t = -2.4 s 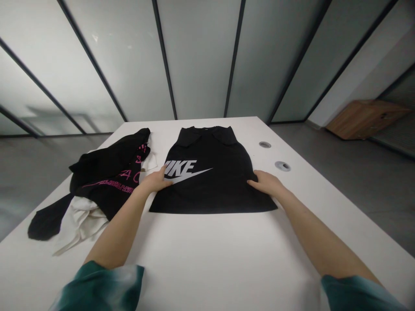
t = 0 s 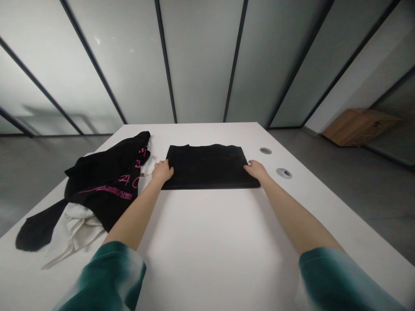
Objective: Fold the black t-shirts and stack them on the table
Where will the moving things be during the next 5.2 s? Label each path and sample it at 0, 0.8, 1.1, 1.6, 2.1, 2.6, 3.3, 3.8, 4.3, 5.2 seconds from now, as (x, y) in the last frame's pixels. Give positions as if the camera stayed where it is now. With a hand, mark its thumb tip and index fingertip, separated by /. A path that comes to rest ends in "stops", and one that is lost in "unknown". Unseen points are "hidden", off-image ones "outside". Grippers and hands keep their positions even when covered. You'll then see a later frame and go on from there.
black t-shirt with white Nike logo: (207, 168) (211, 192) (211, 191) (209, 186) (206, 186) (202, 167) (213, 182) (214, 184) (215, 183) (209, 137)
left hand: (172, 167)/(168, 161) (174, 164)/(170, 162) (169, 164)/(169, 161) (165, 163)/(168, 161) (190, 186)/(190, 173) (196, 171)/(184, 164) (189, 170)/(183, 169) (190, 170)/(188, 169) (190, 172)/(191, 162) (180, 112)/(182, 116)
right hand: (245, 166)/(246, 165) (249, 172)/(249, 167) (253, 170)/(251, 164) (250, 158)/(245, 157) (221, 188)/(219, 176) (226, 185)/(227, 177) (237, 165)/(241, 165) (240, 172)/(241, 173) (241, 170)/(238, 167) (247, 118)/(245, 119)

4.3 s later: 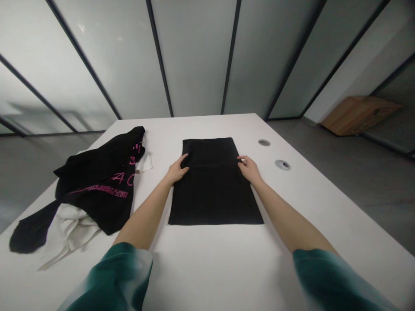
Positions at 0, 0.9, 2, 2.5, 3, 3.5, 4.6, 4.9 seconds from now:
black t-shirt with white Nike logo: (213, 177) (206, 130) (205, 160) (193, 158) (203, 165) stops
left hand: (188, 168)/(188, 157) (173, 104)/(176, 109) (187, 173)/(189, 168) (192, 169)/(191, 172) (195, 176)/(194, 170) (193, 174)/(192, 166) (183, 170)/(185, 166) (181, 171)/(184, 167)
right hand: (239, 164)/(236, 160) (245, 109)/(243, 110) (230, 170)/(228, 165) (233, 168)/(230, 164) (227, 171)/(223, 165) (224, 174)/(221, 170) (223, 175)/(219, 170) (223, 175)/(220, 174)

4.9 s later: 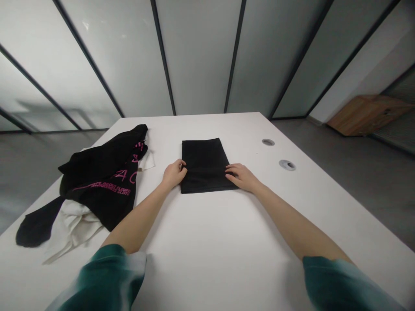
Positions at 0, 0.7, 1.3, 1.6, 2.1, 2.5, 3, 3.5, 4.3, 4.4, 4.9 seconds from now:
black t-shirt with white Nike logo: (206, 164) (205, 167) (208, 160) (209, 158) (208, 158) (207, 160) (212, 165) (213, 169) (213, 177) stops
left hand: (184, 169)/(186, 166) (182, 166)/(184, 164) (193, 176)/(193, 170) (193, 180)/(196, 171) (187, 169)/(191, 168) (188, 167)/(192, 164) (195, 181)/(196, 180) (195, 175)/(194, 180) (190, 173)/(196, 171) (190, 171)/(195, 169) (189, 165)/(187, 172)
right hand: (226, 175)/(223, 173) (230, 171)/(227, 173) (229, 172)/(226, 169) (225, 177)/(225, 168) (226, 183)/(220, 168) (230, 176)/(224, 170) (236, 166)/(233, 165) (234, 168)/(231, 168) (237, 172)/(234, 173) (237, 172)/(233, 172) (234, 169)/(230, 168)

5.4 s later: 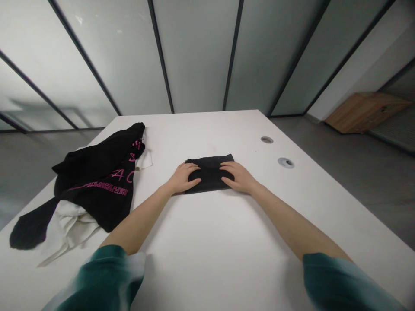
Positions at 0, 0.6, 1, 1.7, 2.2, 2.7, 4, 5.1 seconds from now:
black t-shirt with white Nike logo: (211, 174) (217, 159) (267, 148) (281, 150) stops
left hand: (199, 178)/(200, 170) (194, 172)/(193, 161) (191, 171)/(191, 163) (190, 172)/(191, 161) (190, 173)/(192, 162) (185, 168)/(180, 159) stops
right hand: (223, 177)/(219, 169) (222, 176)/(218, 167) (259, 159)/(261, 154) (270, 160)/(272, 157) (265, 161)/(270, 155) (241, 165)/(242, 156) unknown

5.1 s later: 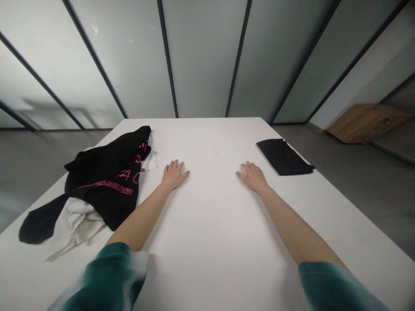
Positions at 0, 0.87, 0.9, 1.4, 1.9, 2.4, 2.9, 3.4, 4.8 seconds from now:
black t-shirt with pink lettering: (109, 174) (109, 174) (109, 174) (106, 169) (128, 171) (201, 178) (215, 153) (205, 165) (205, 186)
left hand: (188, 171)/(182, 163) (186, 171)/(182, 163) (185, 169)/(181, 163) (135, 151)/(133, 148) (156, 133)/(159, 133) (207, 149)/(203, 152) (161, 117)/(160, 114) (202, 179)/(199, 170) (174, 164)/(171, 159)
right hand: (237, 173)/(241, 165) (237, 173)/(240, 166) (238, 173)/(240, 166) (238, 173)/(241, 166) (238, 173)/(241, 166) (232, 172)/(228, 169) (254, 127)/(253, 125) (230, 174)/(228, 173) (246, 169)/(245, 165)

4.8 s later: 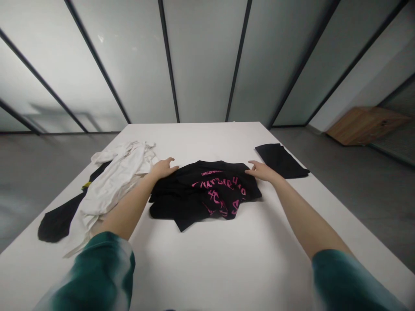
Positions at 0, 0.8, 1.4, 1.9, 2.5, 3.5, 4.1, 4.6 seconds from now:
black t-shirt with pink lettering: (206, 190) (208, 162) (204, 168) (201, 165) (204, 171) (205, 171) (210, 176) (208, 179)
left hand: (177, 168)/(174, 164) (185, 136)/(183, 122) (192, 176)/(188, 168) unknown
right hand: (245, 173)/(244, 170) (244, 136)/(250, 119) (222, 182)/(222, 175) (203, 165)/(195, 167) (250, 174)/(253, 171) (245, 165)/(243, 168) (254, 177)/(250, 175) (239, 190)/(232, 182)

